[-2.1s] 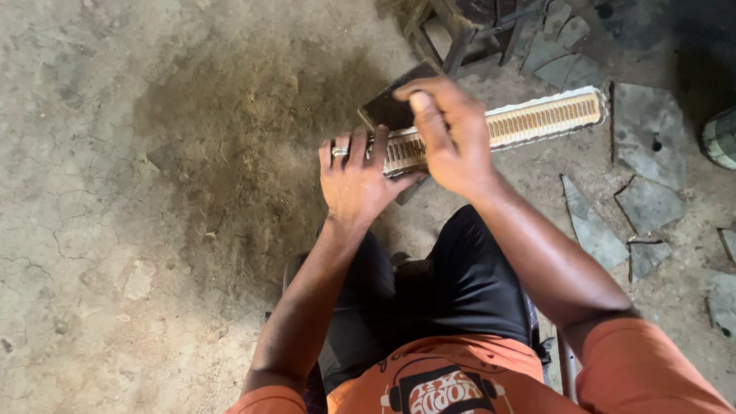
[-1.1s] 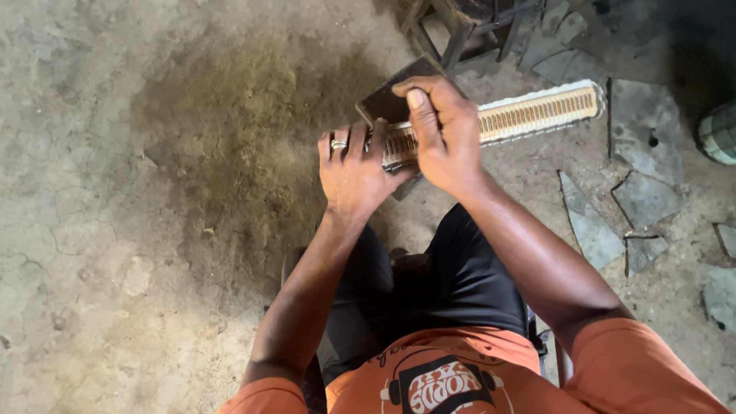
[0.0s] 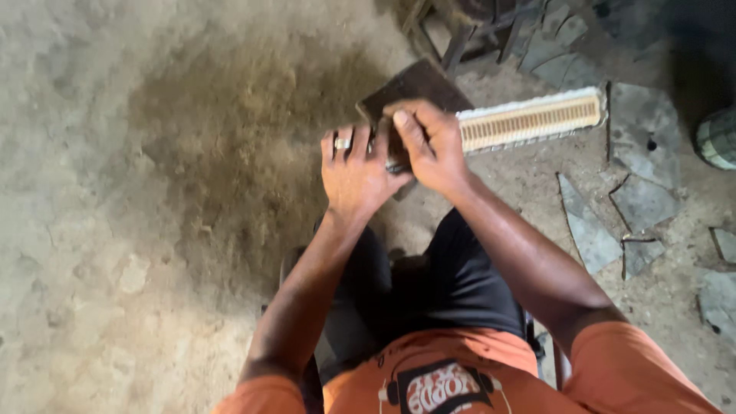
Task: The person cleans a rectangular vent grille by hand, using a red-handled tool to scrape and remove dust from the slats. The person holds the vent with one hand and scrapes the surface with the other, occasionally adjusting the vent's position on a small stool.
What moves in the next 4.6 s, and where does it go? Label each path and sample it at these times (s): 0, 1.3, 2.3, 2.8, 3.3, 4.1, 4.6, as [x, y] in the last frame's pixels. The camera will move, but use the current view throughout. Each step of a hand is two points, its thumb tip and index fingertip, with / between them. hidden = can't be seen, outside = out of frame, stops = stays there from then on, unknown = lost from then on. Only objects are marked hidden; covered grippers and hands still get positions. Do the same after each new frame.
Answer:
thin brass-colored scraping rod tool: hidden [531, 112] [488, 117] hidden hidden [472, 124] hidden
left hand: [411, 159]/[383, 124] [425, 173]/[387, 129] [424, 174]/[387, 128] [416, 170]/[386, 130] [426, 172]/[389, 126] [423, 170]/[385, 124] [414, 172]/[389, 122]
right hand: [398, 116]/[390, 111] [680, 20]/[644, 60] [551, 33]/[529, 59] [407, 119]/[397, 116] [466, 48]/[450, 48] [504, 47]/[476, 52] [403, 115]/[396, 112]

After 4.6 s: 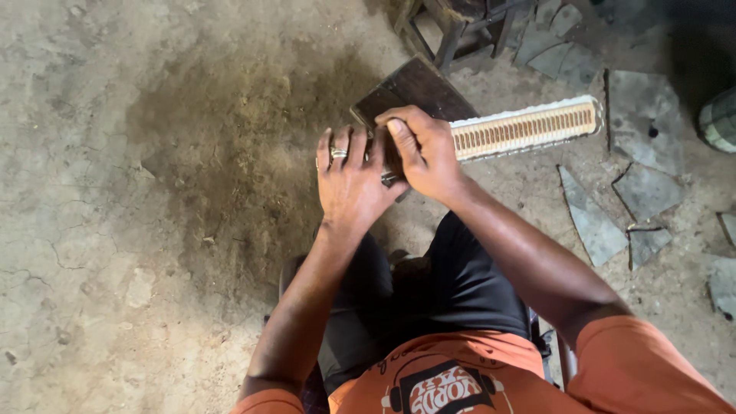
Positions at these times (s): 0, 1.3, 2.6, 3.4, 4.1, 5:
right hand: [391, 121]/[384, 117] [419, 108]/[406, 105] [445, 81]/[429, 75] [450, 88]/[432, 81] [412, 102]/[398, 96] [475, 69]/[457, 62]

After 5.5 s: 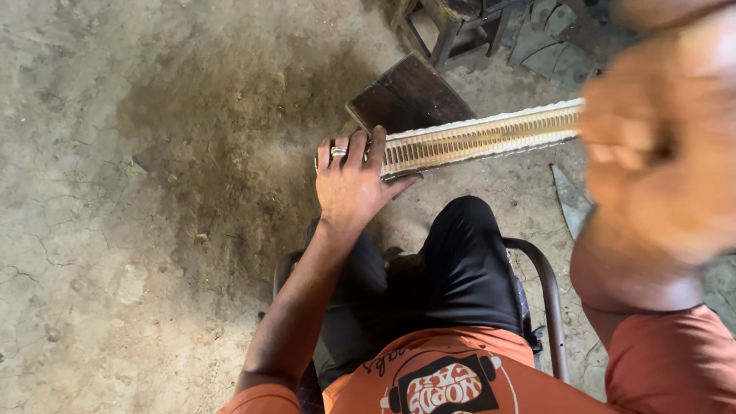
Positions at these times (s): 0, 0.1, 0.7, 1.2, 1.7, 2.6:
thin brass-colored scraping rod tool: [541, 124] [566, 131] [536, 147] [536, 145] [539, 151] [469, 157]
right hand: [693, 55]/[626, 99] [729, 57]/[657, 99] [709, 73]/[657, 145] [723, 73]/[648, 110] [732, 82]/[653, 144] [509, 51]/[477, 60]

